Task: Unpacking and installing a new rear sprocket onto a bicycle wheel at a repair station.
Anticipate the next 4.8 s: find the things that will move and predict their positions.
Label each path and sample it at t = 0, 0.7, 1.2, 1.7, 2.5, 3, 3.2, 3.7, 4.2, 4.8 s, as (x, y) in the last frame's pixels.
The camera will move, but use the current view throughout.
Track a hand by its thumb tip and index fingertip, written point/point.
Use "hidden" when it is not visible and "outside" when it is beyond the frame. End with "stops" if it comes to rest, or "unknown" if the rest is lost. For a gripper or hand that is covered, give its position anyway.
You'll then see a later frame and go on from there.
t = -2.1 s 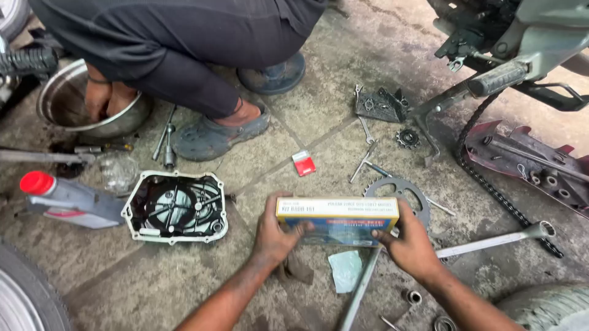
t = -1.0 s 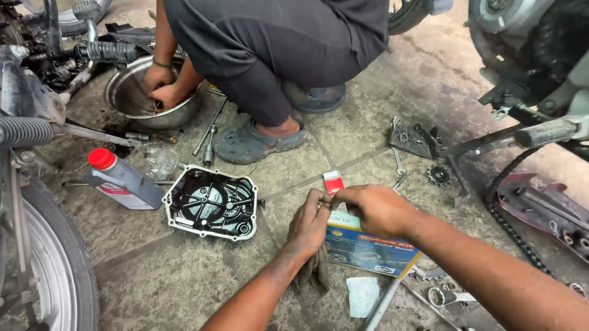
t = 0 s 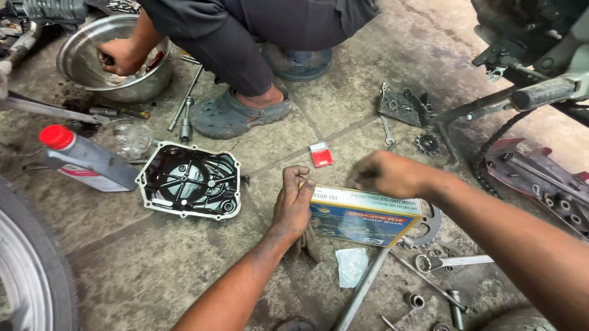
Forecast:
blue and yellow chain kit box: (361, 218) (372, 222) (379, 227) (384, 228) (380, 224) (378, 237) (373, 233) (372, 234) (346, 232) (336, 227)
green-handled screwdriver: (389, 324) (389, 324) outside (414, 217) (389, 204) (425, 225) (419, 242) (435, 248) (344, 211) (338, 201)
left hand: (309, 182)/(306, 171) (318, 186)/(327, 180) (369, 206)/(362, 197) (365, 205)/(351, 202) (368, 205)/(354, 197) (372, 205)/(359, 200) (369, 206)/(357, 201) (359, 204)/(348, 201) (308, 189)/(306, 202) (305, 190)/(306, 190)
right hand: (359, 187)/(349, 190) outside/(458, 311) outside/(435, 315) (475, 241)/(440, 214) (435, 236)/(415, 206) (427, 223)/(421, 215) (435, 232)/(421, 234) (453, 258)/(444, 238) (373, 224)/(373, 209) (379, 232)/(361, 212)

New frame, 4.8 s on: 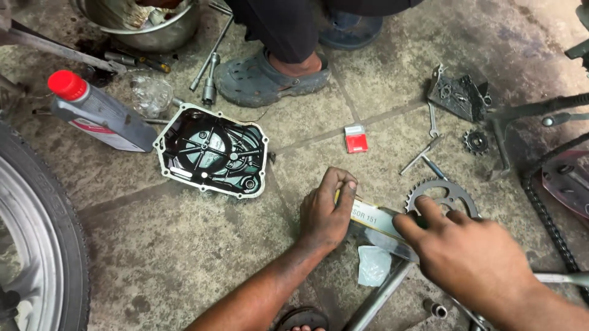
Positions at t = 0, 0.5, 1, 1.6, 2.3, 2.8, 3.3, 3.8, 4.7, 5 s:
blue and yellow chain kit box: (379, 230) (385, 233) (388, 230) (372, 274) (370, 280) (338, 285) (356, 284) (364, 280) (391, 237) (389, 225)
green-handled screwdriver: (412, 219) (416, 223) (416, 226) (401, 260) (405, 249) (415, 305) (384, 315) stops
left hand: (350, 183)/(349, 181) (354, 184)/(353, 186) (361, 179)/(360, 184) (370, 180)/(363, 182) (377, 177)/(384, 196) (389, 189)/(383, 214) (409, 247)/(399, 222) (407, 245)/(407, 214) (412, 198)/(384, 189) (399, 192)/(366, 176)
right hand: (431, 245)/(411, 218) (411, 235)/(419, 226) (416, 243)/(421, 232) (400, 239)/(387, 238) (403, 232)/(374, 241) (452, 330)/outside (394, 275)/(396, 273) (382, 281)/(398, 247) (409, 213)/(416, 176) (406, 209)/(411, 198)

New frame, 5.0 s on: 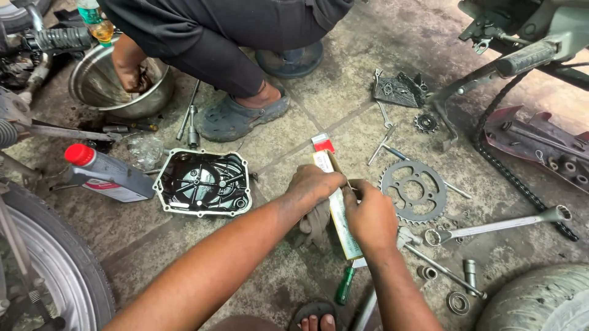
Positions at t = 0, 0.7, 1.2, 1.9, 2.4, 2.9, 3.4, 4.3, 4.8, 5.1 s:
blue and yellow chain kit box: (341, 211) (339, 203) (347, 197) (354, 200) (391, 255) (381, 230) (388, 140) (231, 265) (269, 233) (269, 233)
plain brown cardboard box: hidden hidden (351, 174) (371, 169) hidden hidden hidden (405, 224) (371, 226) (372, 235)
dirty brown rag: (317, 227) (317, 227) (317, 227) (309, 258) (324, 280) (324, 280) (324, 280) (324, 280) (324, 280) (331, 285)
left hand: (340, 181)/(315, 177) (329, 178)/(337, 190) (336, 174)/(347, 179) (319, 277)/(308, 280) (341, 216)/(339, 220) (373, 180)/(357, 173) (487, 81)/(426, 23) (215, 238)/(194, 224) (342, 328)/(339, 289) (335, 329)/(330, 302)
right hand: (345, 193)/(350, 183) (352, 190)/(358, 185) (350, 202)/(362, 180) (361, 192)/(367, 192) (444, 274)/(433, 268) outside/(402, 320) (418, 189)/(395, 167) (468, 248)/(450, 229) (399, 221)/(403, 216) (404, 227)/(422, 227)

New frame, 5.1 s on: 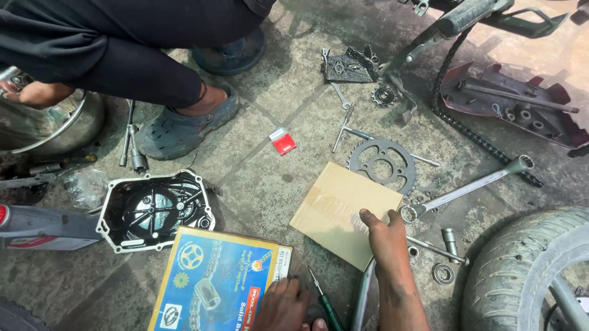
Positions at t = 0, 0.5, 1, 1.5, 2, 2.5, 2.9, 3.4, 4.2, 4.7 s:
dirty brown rag: (299, 280) (298, 239) (327, 211) (322, 181) (295, 209) (305, 195) (310, 192) (309, 193) (308, 192) (302, 177)
left hand: (313, 319)/(307, 292) (268, 200)/(280, 192) (314, 160)/(331, 154) (347, 172)/(337, 182) (320, 267)/(338, 236) (330, 253)/(364, 222) (333, 244)/(370, 221) (331, 241)/(368, 226) (333, 238)/(368, 229) (328, 216)/(343, 203)
right hand: (363, 209)/(384, 204) (317, 205)/(293, 210) (332, 187)/(326, 158) (446, 190)/(438, 178) (400, 237)/(400, 218) (396, 229)/(401, 216) (389, 235)/(397, 220) (391, 237)/(397, 223) (372, 251)/(387, 230) (376, 241)/(385, 223)

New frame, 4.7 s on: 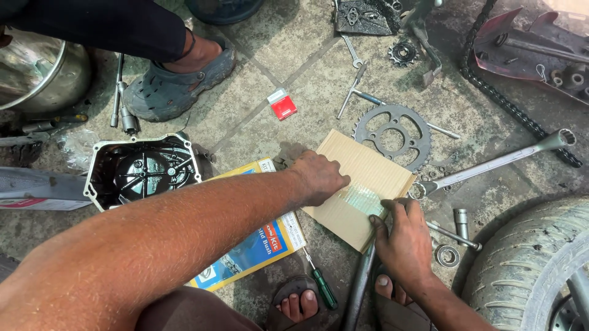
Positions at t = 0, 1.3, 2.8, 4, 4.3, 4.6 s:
green-handled screwdriver: (320, 279) (320, 279) (399, 262) (414, 240) (412, 236) (409, 233)
dirty brown rag: (292, 154) (282, 158) (325, 173) stops
left hand: (322, 195)/(340, 180) (301, 206)/(309, 193) (348, 217)/(392, 197) (347, 224)/(393, 201) stops
right hand: (373, 222)/(385, 204) (378, 208)/(382, 211) (389, 281)/(381, 251) (408, 260)/(412, 239) (403, 255)/(408, 237) (399, 252)/(407, 233)

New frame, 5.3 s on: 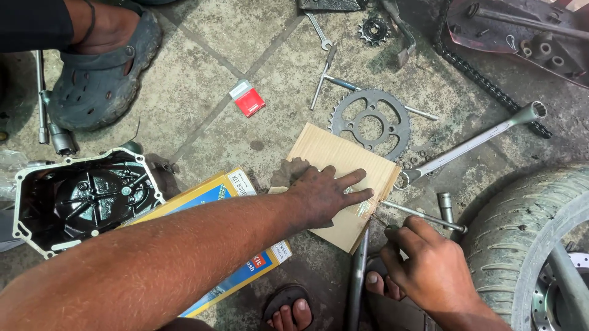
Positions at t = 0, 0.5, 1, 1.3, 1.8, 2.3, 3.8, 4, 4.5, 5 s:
green-handled screwdriver: (392, 235) (379, 223) (419, 234) (415, 231) (395, 226) (408, 212) (383, 253) (418, 189) (441, 172) (428, 251)
plain brown cardboard box: (342, 186) (342, 186) (342, 186) (342, 186) (342, 186) (342, 186) (340, 172) (337, 171) (342, 172) (342, 176)
dirty brown rag: (291, 173) (291, 173) (291, 174) (291, 174) (290, 176) (293, 176) (294, 156) (292, 160) (294, 160) (301, 163)
left hand: (325, 226)/(372, 196) (323, 227)/(371, 195) (320, 227)/(371, 198) (321, 230)/(371, 198) (321, 221)/(371, 196) (320, 226)/(371, 198) (325, 201)/(368, 166) (328, 194)/(368, 162) (324, 199)/(371, 165) (324, 205)/(368, 175)
right hand: (386, 252)/(391, 236) (380, 237)/(385, 227) (419, 247)/(427, 231) (410, 241)/(417, 225) (394, 256)/(394, 233) (415, 235)/(413, 212) (377, 262)/(381, 252) (410, 212)/(417, 190) (403, 197)/(393, 190) (361, 262)/(373, 255)

